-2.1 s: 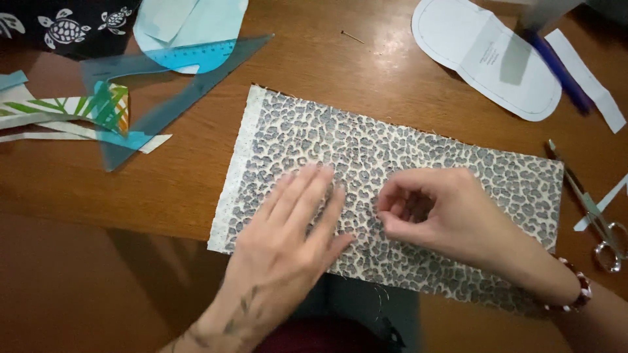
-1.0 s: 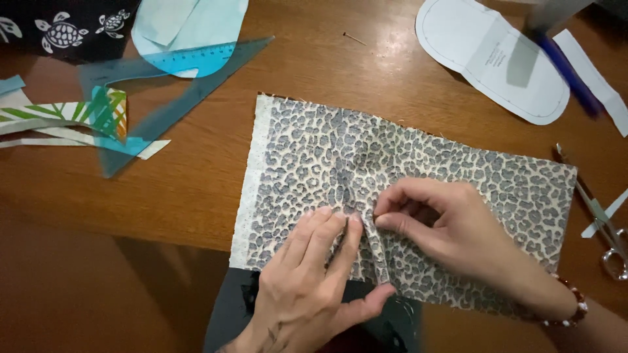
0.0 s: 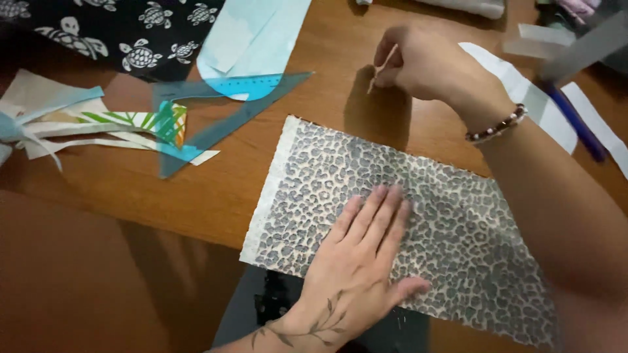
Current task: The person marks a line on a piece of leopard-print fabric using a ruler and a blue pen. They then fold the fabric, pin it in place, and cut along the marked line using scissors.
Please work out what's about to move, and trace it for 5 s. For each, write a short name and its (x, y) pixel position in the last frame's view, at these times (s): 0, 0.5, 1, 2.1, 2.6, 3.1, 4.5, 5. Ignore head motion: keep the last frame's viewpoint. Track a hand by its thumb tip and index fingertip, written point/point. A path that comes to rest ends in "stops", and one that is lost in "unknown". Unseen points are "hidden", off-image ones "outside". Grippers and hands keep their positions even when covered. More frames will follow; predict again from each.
leopard-print fabric: (402, 227) (402, 227) (402, 227) (412, 224) (410, 223) (408, 223) (418, 233) (418, 233)
sewing pin: (374, 78) (304, 121) (304, 131) (312, 131) (309, 134) (315, 129) hidden hidden
left hand: (433, 286)/(408, 199) (427, 290)/(399, 196) (313, 191)/(301, 166) (304, 162)/(306, 141) (303, 158)/(315, 144) (303, 152)/(285, 173) (338, 198)/(324, 153) (377, 240)/(350, 167)
right hand: (376, 82)/(381, 69) (309, 126)/(309, 109) (306, 141)/(310, 137) (316, 136)/(316, 133) (312, 138)/(313, 134) (317, 131)/(319, 131) (384, 59)/(361, 75) outside/(581, 76)

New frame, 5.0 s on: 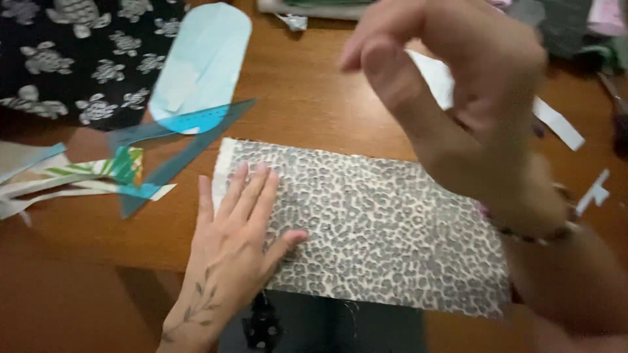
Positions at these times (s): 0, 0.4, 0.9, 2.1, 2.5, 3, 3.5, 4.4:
leopard-print fabric: (361, 226) (356, 231) (309, 210) (345, 253) outside outside outside outside
silver scissors: (433, 149) (433, 149) (433, 149) outside outside outside outside outside
left hand: (306, 235)/(275, 173) (358, 267)/(363, 211) (320, 276)/(292, 219) outside outside outside outside outside
right hand: (373, 40)/(353, 63) (599, 171)/(600, 164) (556, 248)/(572, 239) outside outside outside outside outside

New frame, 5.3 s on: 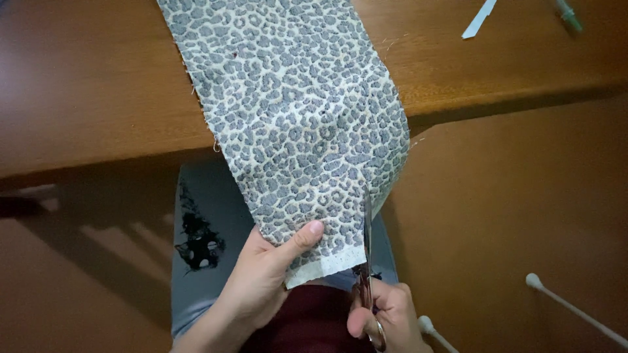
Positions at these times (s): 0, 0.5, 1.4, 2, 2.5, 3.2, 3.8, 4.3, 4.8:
leopard-print fabric: (299, 118) (294, 118) (288, 121) (287, 121) (285, 121) (279, 117) (290, 129) stops
silver scissors: (367, 267) (367, 257) (365, 246) (363, 235) (356, 221) (354, 220) (353, 207) (355, 207) (351, 194)
left hand: (315, 225)/(310, 188) (313, 221)/(305, 190) (309, 223)/(298, 192) (307, 222)/(299, 196) (303, 224)/(291, 201) (280, 172)/(280, 145) (292, 187)/(279, 173) (293, 182)/(280, 171) (294, 186)/(290, 176)
right hand: (352, 321)/(362, 322) (367, 312)/(370, 311) (354, 295)/(370, 299) (369, 288)/(370, 284) (352, 269)/(371, 270) (347, 269)/(374, 273) (351, 245)/(356, 260) (344, 247)/(363, 261) (351, 226)/(346, 242)

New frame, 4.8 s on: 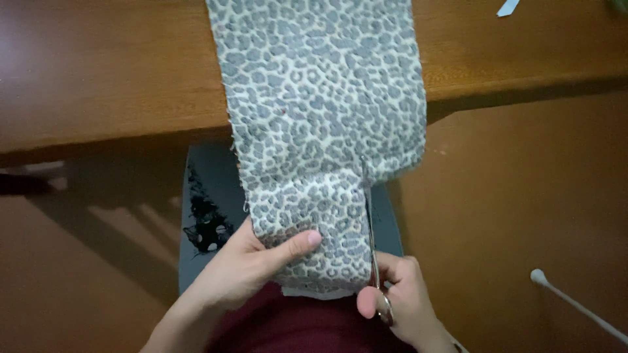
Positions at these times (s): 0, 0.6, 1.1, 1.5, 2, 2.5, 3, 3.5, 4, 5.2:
leopard-print fabric: (324, 147) (328, 143) (323, 136) (325, 138) (317, 135) (309, 137) (297, 135) (278, 133) (266, 140) (233, 135)
silver scissors: (373, 245) (374, 234) (373, 225) (373, 215) (367, 216) (363, 217) (362, 216) (336, 199) (336, 205) (301, 186)
left hand: (314, 234)/(309, 199) (320, 236)/(312, 202) (298, 167)/(306, 135) (315, 172)/(304, 150) (307, 168)/(296, 144) (298, 171)/(294, 148) (284, 167)/(277, 146) (257, 185)/(250, 165) (243, 203)/(233, 181) (215, 210)/(232, 182)
right hand: (367, 303)/(350, 286) (362, 287)/(370, 290) (366, 282)/(350, 274) (371, 266)/(341, 246) (365, 269)/(352, 267) (362, 268)/(376, 274) (354, 277)/(397, 260) (345, 243)/(364, 237) (349, 253)/(375, 242) (319, 213)/(341, 212)

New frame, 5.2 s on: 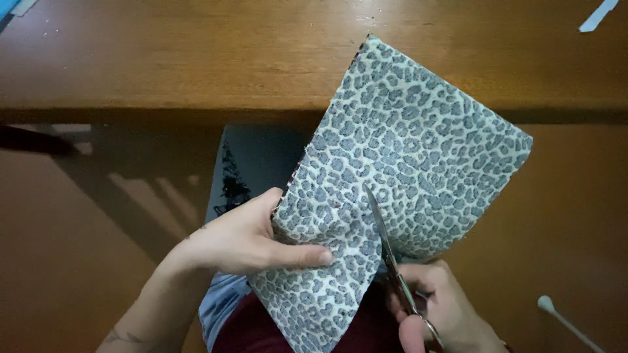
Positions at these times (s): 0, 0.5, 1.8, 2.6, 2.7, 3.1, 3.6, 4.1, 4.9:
leopard-print fabric: (378, 191) (361, 192) (324, 195) (337, 219) (351, 222) (408, 274) (385, 302) (379, 307) (376, 339)
silver scissors: (392, 270) (400, 269) (383, 259) (416, 279) (419, 286) (405, 328) (386, 338) (374, 334) outside
left hand: (326, 259)/(334, 218) (310, 258)/(320, 218) (313, 234)/(300, 237) (323, 252)/(301, 256) (333, 256)/(325, 258) (375, 310)/(435, 267) (374, 336)/(437, 280) (368, 341)/(435, 289) (352, 352)/(425, 324)
right hand: (417, 335)/(406, 313) (407, 333)/(436, 317) (416, 334)/(424, 305) (430, 348)/(458, 317) (431, 350)/(464, 328) outside outside outside outside

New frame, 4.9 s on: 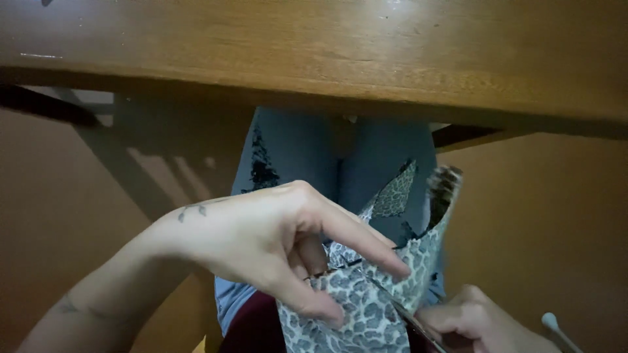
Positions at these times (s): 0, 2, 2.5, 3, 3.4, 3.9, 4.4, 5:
leopard-print fabric: (358, 299) hidden (337, 191) (321, 205) (315, 202) (309, 203) (305, 204) (323, 218)
silver scissors: (407, 316) (436, 264) (431, 271) (427, 273) (423, 267) (419, 270) (416, 270) (421, 281)
right hand: outside (448, 342)/(450, 325) (430, 332)/(425, 342) outside/(402, 326) (423, 352)/(414, 338) outside/(426, 340) (422, 346)/(431, 335) (391, 318)/(415, 344)

